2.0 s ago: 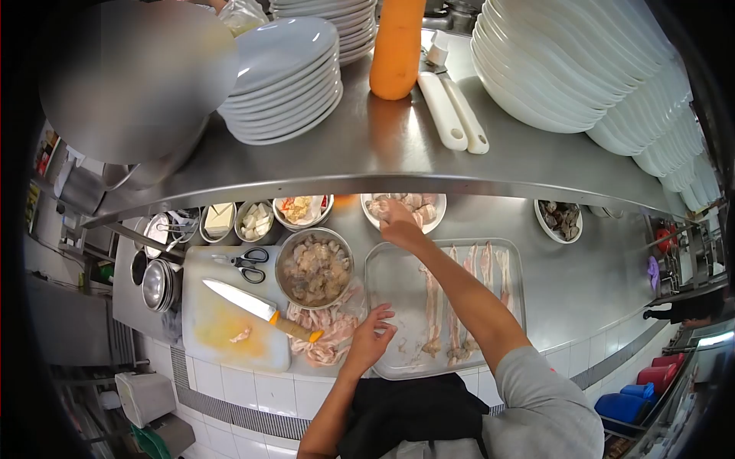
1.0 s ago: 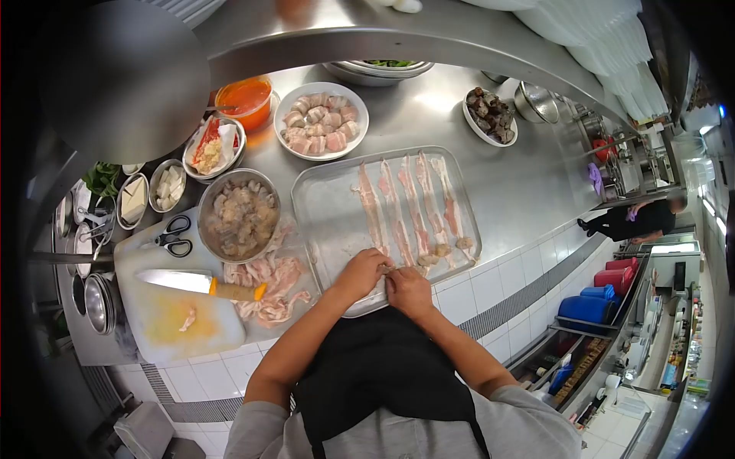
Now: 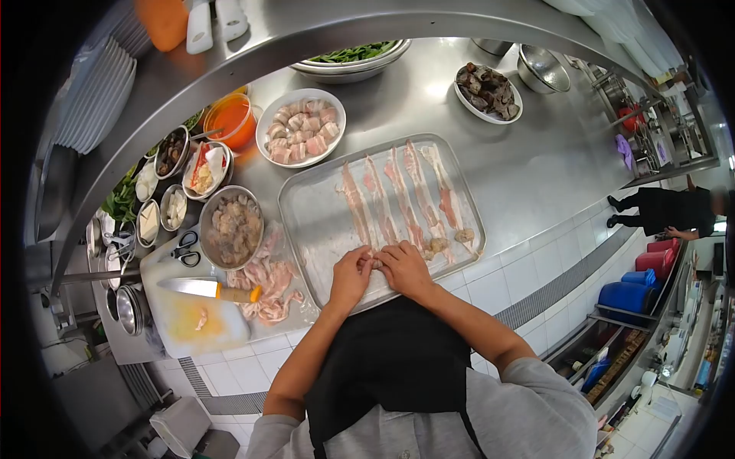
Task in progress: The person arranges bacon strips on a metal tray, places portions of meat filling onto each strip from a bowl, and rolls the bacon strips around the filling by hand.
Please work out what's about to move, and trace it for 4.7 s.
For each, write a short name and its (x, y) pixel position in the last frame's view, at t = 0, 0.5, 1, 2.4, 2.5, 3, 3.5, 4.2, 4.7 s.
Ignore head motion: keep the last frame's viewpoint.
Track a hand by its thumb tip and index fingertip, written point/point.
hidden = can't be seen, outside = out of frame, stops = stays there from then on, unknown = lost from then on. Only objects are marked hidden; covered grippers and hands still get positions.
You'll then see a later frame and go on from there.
left hand: (373, 264)/(371, 252) (371, 264)/(368, 248) (369, 255)/(367, 239) (364, 257)/(368, 242) (364, 257)/(367, 242) (366, 236)/(363, 234) (367, 249)/(366, 230) (365, 236)/(362, 216) (357, 219)/(352, 207)
right hand: (382, 268)/(377, 256) (380, 264)/(373, 246) (377, 251)/(372, 238) (376, 261)/(374, 255) (374, 256)/(373, 249) (384, 245)/(379, 236) (372, 240)/(368, 228) (371, 232)/(368, 217) (370, 223)/(363, 206)

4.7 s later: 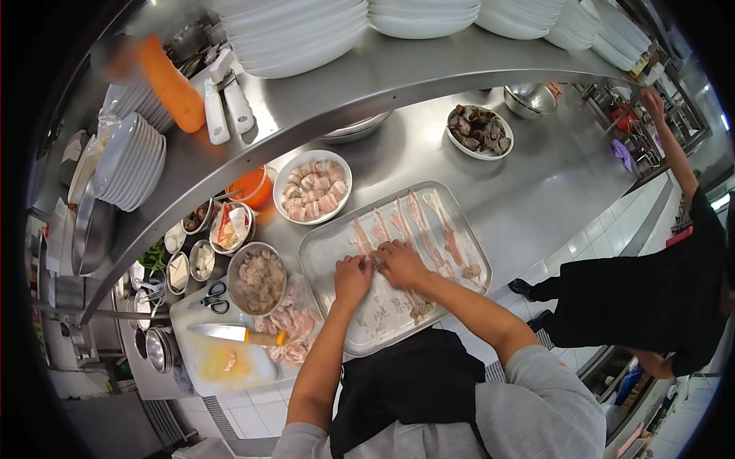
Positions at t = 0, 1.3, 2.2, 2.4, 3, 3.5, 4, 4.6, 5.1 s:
bacon strip with meat filling: (369, 252) (360, 236) (346, 233) (348, 236) (312, 196) hidden hidden hidden hidden
bacon strip with meat filling: (382, 229) (382, 229) (382, 229) (382, 229) (382, 229) (382, 229) (401, 265) (398, 262) (398, 260)
left hand: (370, 266)/(364, 256) (360, 240)/(354, 228) (349, 239)/(344, 232) (340, 268)/(330, 249) (333, 318)/(325, 298) (392, 310)/(394, 292) (412, 312)/(418, 303) (417, 307)/(414, 303) (409, 300)/(405, 295)
right hand: (381, 270)/(374, 255) (368, 243)/(361, 228) (357, 241)/(347, 228) (347, 245)/(345, 237) (309, 217)/(306, 201) (437, 287)/(436, 288) (421, 323)/(425, 319) (425, 303)/(426, 300) (425, 310)/(416, 302)

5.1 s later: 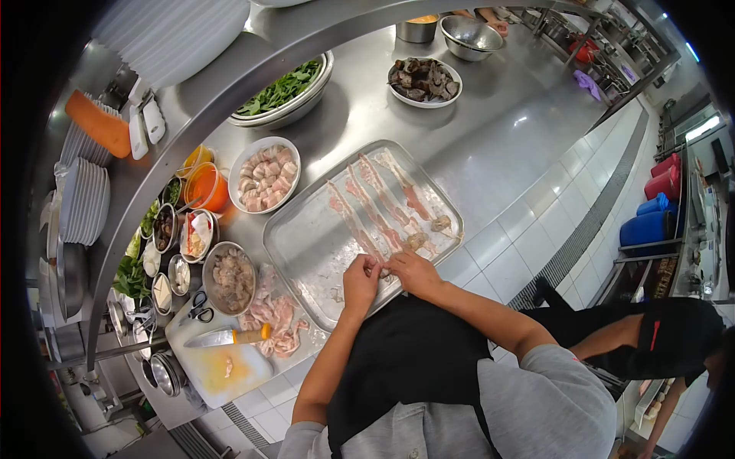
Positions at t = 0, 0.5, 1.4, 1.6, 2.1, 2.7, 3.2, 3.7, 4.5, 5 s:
bacon strip with meat filling: (356, 226) (352, 222) (355, 225) (354, 223) (352, 222) (353, 223) (351, 221) (348, 217) (344, 210) (342, 209)
left hand: (379, 266)/(374, 262) (378, 272)/(373, 260) (381, 278)/(380, 266) (381, 275)/(377, 264) (375, 261)/(369, 258) (379, 269)/(374, 253) (371, 255)/(363, 242) (359, 244)/(352, 238) (350, 227)/(340, 215) (342, 221)/(336, 211)
right hand: (397, 273)/(386, 266) (387, 262)/(379, 254) (390, 275)/(394, 276) (380, 264)/(385, 264) (389, 264)/(381, 258) (385, 264)/(379, 255) (380, 253)/(371, 241) (373, 244)/(364, 231) (358, 223)/(350, 210) (350, 212)/(344, 205)

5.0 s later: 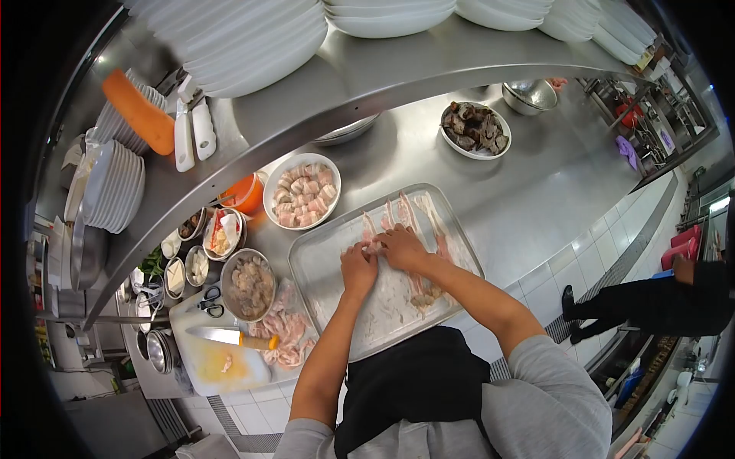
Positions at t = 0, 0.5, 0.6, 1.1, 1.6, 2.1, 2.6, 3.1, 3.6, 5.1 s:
bacon strip with meat filling: (372, 242) (371, 235) (366, 231) (372, 235) (366, 225) (362, 219) (356, 222) (300, 188) hidden hidden
left hand: (371, 256)/(367, 245) (374, 246)/(365, 232) (370, 239)/(360, 229) (373, 233)/(365, 232) (368, 226)/(364, 229) (359, 225)/(349, 212) (322, 358)/(303, 345) (282, 426)/(266, 423) outside (145, 440)/(142, 438)
right hand: (382, 250)/(377, 241) (381, 240)/(384, 236) (383, 241)/(379, 231) (378, 238)/(371, 228) (373, 232)/(364, 221) (369, 217)/(361, 210) (355, 222)/(352, 218) (290, 190)/(290, 186) (232, 307)/(231, 303) (128, 403)/(127, 403)

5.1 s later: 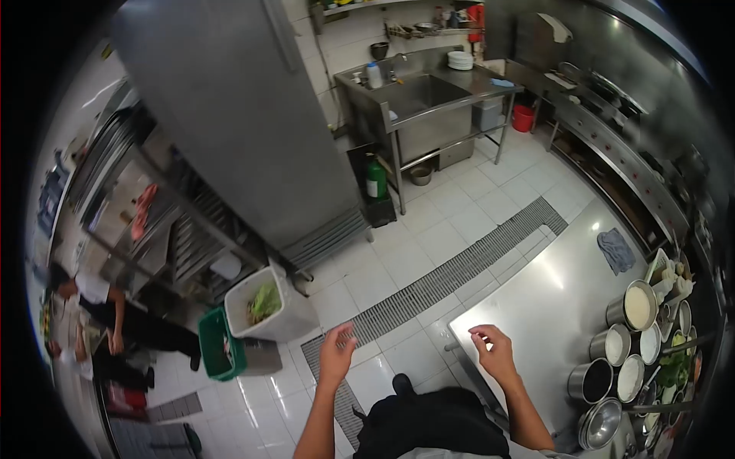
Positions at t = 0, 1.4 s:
left hand: (355, 343)/(351, 329) (409, 83)/(404, 88)
right hand: (477, 337)/(475, 332) (442, 88)/(444, 86)

